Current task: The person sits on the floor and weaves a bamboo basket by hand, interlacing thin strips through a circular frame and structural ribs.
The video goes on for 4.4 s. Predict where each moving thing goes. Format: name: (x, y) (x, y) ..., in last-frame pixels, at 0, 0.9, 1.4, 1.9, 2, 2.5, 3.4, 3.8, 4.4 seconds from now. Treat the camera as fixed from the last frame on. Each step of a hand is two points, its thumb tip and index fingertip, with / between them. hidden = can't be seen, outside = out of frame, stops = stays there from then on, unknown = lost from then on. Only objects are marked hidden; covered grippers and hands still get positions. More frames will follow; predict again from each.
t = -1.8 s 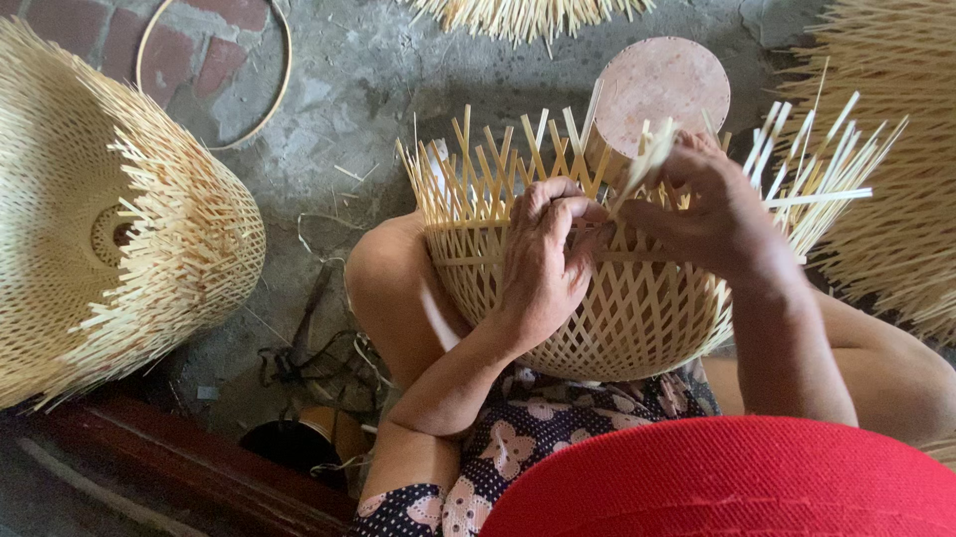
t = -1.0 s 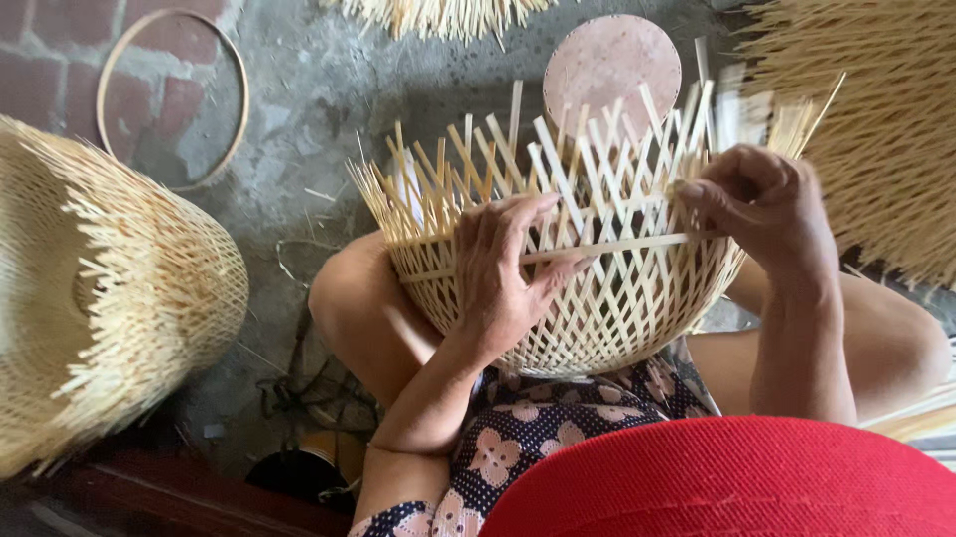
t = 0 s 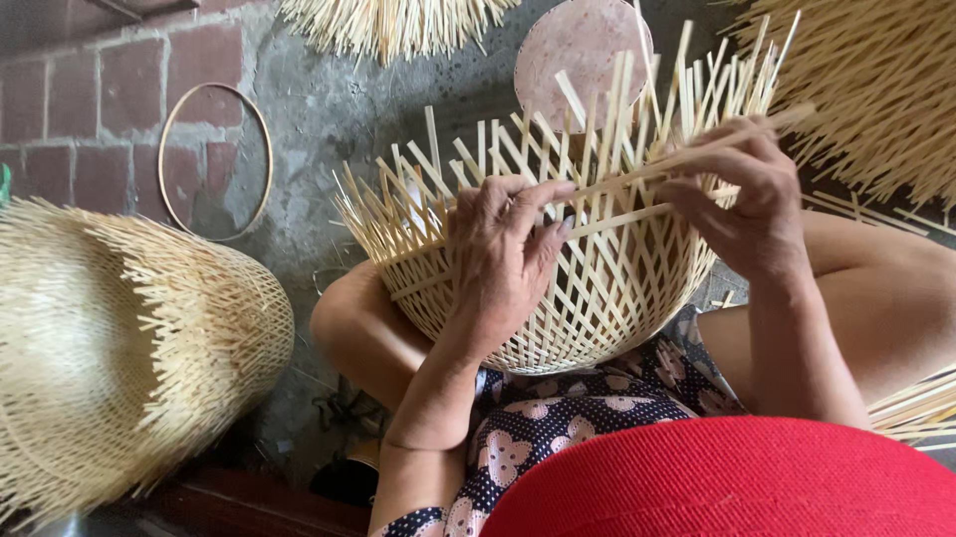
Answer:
partly woven bamboo basket: (565, 261) (576, 252) (568, 251) (567, 254) (567, 251) (566, 256) (573, 243) (569, 250) (569, 256)
thin bamboo weaving strip: (657, 167) (667, 163) (656, 167) (658, 168) (664, 168) (665, 171) (678, 159) (669, 167) (631, 193)
left hand: (572, 227)/(561, 190) (576, 241)/(557, 194) (577, 250)/(554, 199) (574, 245)/(557, 197) (575, 246)/(561, 197) (578, 249)/(560, 195) (576, 242)/(557, 190) (571, 239)/(557, 195) (567, 221)/(559, 197)
right hand: (654, 176)/(657, 165) (653, 206)/(644, 185) (639, 194)/(643, 139) (653, 202)/(652, 191) (640, 218)/(632, 201) (624, 235)/(615, 211) (676, 249)/(682, 249) (629, 225)/(635, 194) (614, 224)/(609, 214)

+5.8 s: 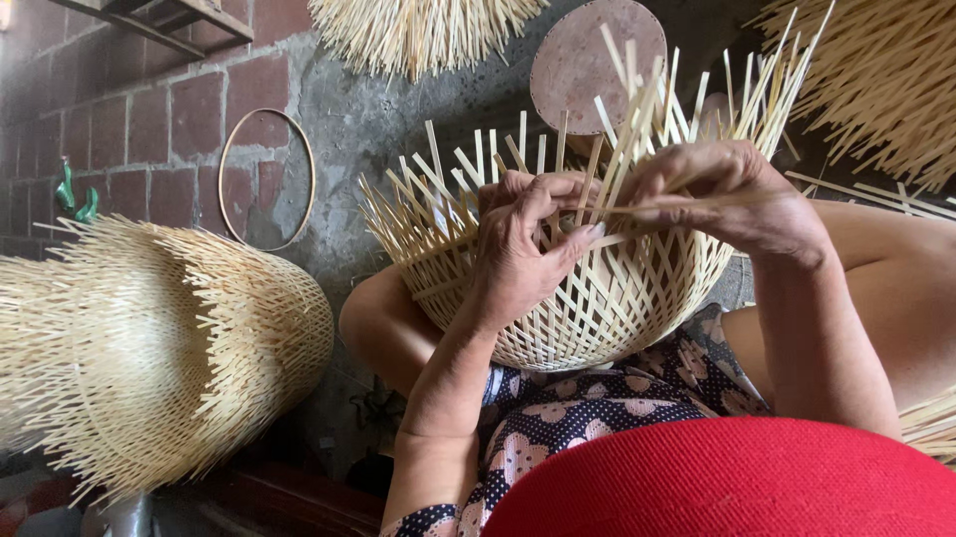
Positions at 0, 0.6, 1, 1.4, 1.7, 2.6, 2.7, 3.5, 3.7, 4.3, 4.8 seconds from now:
thin bamboo weaving strip: (672, 206) (673, 196) (680, 229) (681, 220) (675, 184) (677, 225) (678, 188) (661, 164) (669, 177) stops
left hand: (604, 234)/(592, 192) (606, 229)/(591, 191) (604, 235)/(596, 194) (604, 236)/(594, 193) (604, 231)/(587, 193) (595, 228)/(589, 212) (589, 217)/(580, 198) (599, 214)/(562, 147) (609, 233)/(565, 151) (620, 256)/(571, 152) (622, 255)/(560, 149)
right hand: (652, 211)/(646, 206) (634, 201)/(637, 202) (626, 203)/(622, 196) (617, 225)/(628, 218) (647, 212)/(647, 202) (644, 184)/(625, 177) (655, 190)/(633, 196) (637, 195)/(635, 182) (653, 202)/(653, 198) (638, 176)/(639, 178) (633, 192)/(631, 174)

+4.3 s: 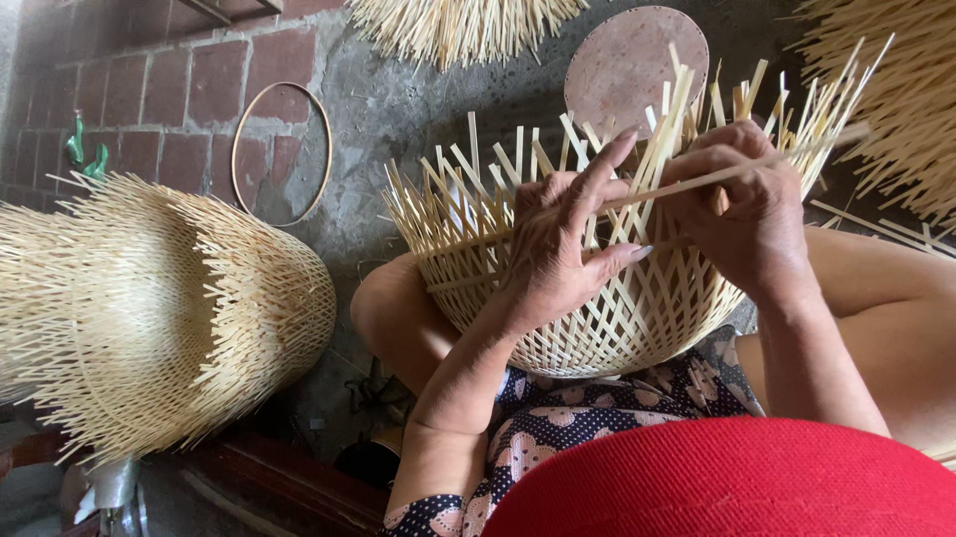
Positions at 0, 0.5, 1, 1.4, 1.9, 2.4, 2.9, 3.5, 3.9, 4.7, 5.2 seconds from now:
partly woven bamboo basket: (600, 265) (599, 265) (604, 258) (602, 266) (596, 271) (590, 269) (589, 271) (587, 265) (591, 260) (596, 261) (580, 271)
thin bamboo weaving strip: (702, 180) (703, 182) (700, 176) (708, 186) (663, 214) (682, 199) (660, 193) (637, 196) (621, 201) (627, 197) (607, 207)
left hand: (645, 259)/(614, 148) (647, 258)/(603, 144) (626, 244)/(588, 184) (601, 241)/(585, 207) (608, 236)/(589, 212) (610, 221)/(588, 213) (604, 214)/(594, 196) (619, 197)/(582, 187) (574, 212)/(516, 176) (609, 315)/(570, 253) (563, 221)/(544, 210)
right hand: (671, 180)/(673, 182) (664, 195)/(663, 177) (655, 181)/(669, 167) (639, 208)/(636, 190) (619, 228)/(620, 209) (649, 204)/(660, 209) (676, 163)/(694, 165) (651, 194)/(658, 189) (653, 194)/(656, 187) (667, 187)/(670, 182) (659, 195)/(665, 184)

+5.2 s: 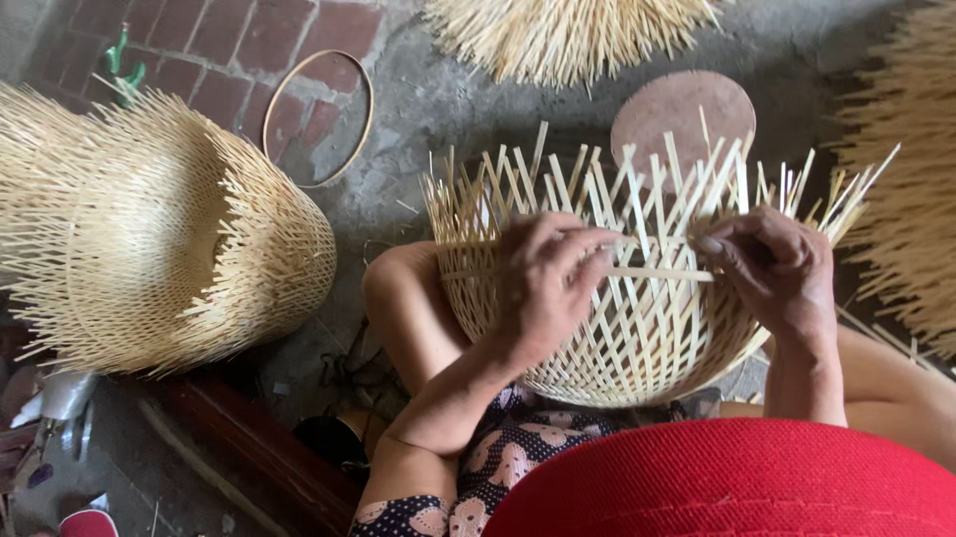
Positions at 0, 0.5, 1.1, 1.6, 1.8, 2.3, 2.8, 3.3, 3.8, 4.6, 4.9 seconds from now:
partly woven bamboo basket: (615, 295) (576, 253) (611, 302) (604, 302) (590, 314) (578, 299) (597, 308) (574, 300) (581, 305) (585, 304) (575, 304)
thin bamboo weaving strip: (657, 242) hidden hidden (667, 241) (662, 245) (659, 218) (666, 229) stops
left hand: (616, 245)/(602, 229) (644, 227)/(631, 227) (562, 231)/(551, 228) (586, 251)/(559, 240) (598, 260)/(570, 239) (585, 234)/(561, 243) (545, 260)/(528, 248) (558, 291)/(515, 241) (562, 293)/(541, 265) (558, 300)/(528, 243) (556, 295)/(538, 253)
right hand: (704, 242)/(712, 234) (681, 232)/(688, 228) (749, 255)/(768, 253) (713, 252)/(711, 244) (706, 264)/(704, 253) (707, 248)/(705, 243) (742, 248)/(734, 246) (709, 241)/(708, 235) (710, 250)/(709, 240) (724, 251)/(722, 242) (721, 242)/(714, 238)

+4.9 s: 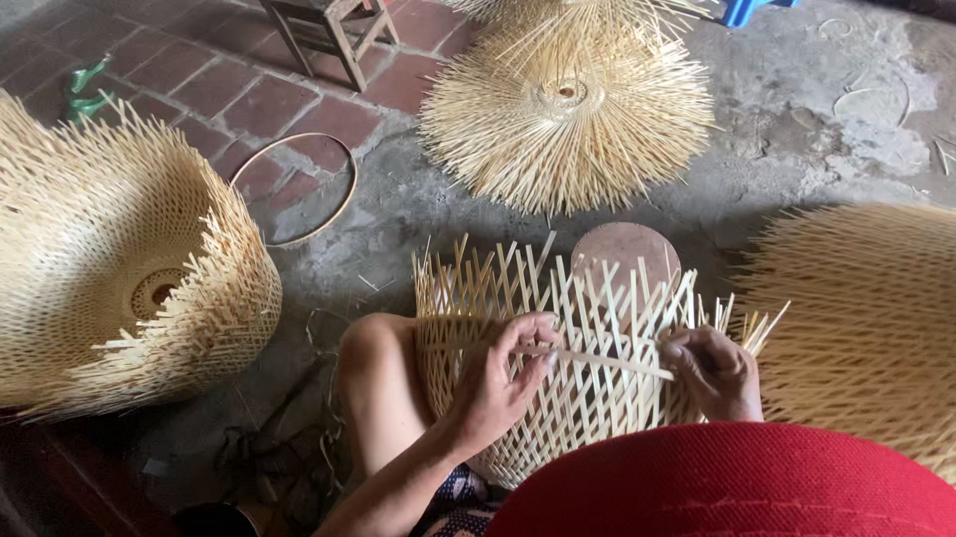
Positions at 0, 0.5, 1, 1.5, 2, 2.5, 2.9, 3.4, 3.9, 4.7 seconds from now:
partly woven bamboo basket: (560, 373) (567, 385) (580, 385) (588, 374) (602, 367) (552, 359) (557, 375) (563, 389) (573, 382) (571, 376)
thin bamboo weaving strip: (615, 337) (614, 343) (623, 347) (638, 346) stops
left hand: (557, 357)/(552, 318) (565, 357)/(550, 320) (539, 351)/(518, 288) (544, 339)/(506, 276) (501, 328)/(450, 270) (470, 350)/(448, 311) (452, 345)/(430, 311) (456, 341)/(435, 308) (457, 336)/(441, 304) (465, 332)/(450, 300)
right hand: (672, 346)/(667, 342) (668, 351)/(664, 342) (692, 355)/(691, 346) (707, 368)/(704, 357) (741, 398)/(735, 384) (666, 333)/(659, 324) (687, 333)/(677, 326) (716, 342)/(698, 330) (703, 320)/(685, 306) (699, 320)/(689, 304)

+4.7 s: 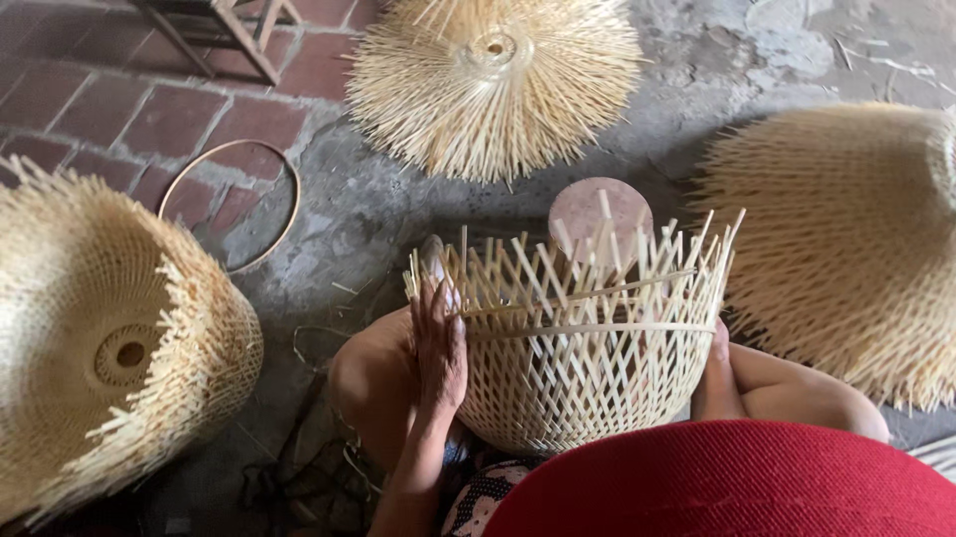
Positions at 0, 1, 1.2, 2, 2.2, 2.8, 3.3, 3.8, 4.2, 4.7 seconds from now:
partly woven bamboo basket: (575, 343) (571, 348) (560, 336) (555, 351) stops
thin bamboo weaving strip: (612, 289) (612, 289) (612, 289) (592, 320) (592, 321) (590, 323) (588, 323) (590, 326) (589, 327) (596, 324)
left hand: (455, 324)/(430, 294) (465, 324)/(437, 290) (496, 334)/(456, 308) (478, 312)/(468, 301) (507, 312)/(496, 298) (525, 306)/(515, 301) (533, 308)/(522, 294) (550, 300)/(537, 299) (566, 306)/(545, 274) (571, 312)/(523, 268)
right hand: (690, 260)/(677, 246) (706, 324)/(714, 320) (643, 307)/(650, 304) (616, 310)/(632, 310) (618, 310)/(634, 310) (617, 312)/(629, 312) (613, 315)/(630, 313) (607, 318)/(623, 315) stops

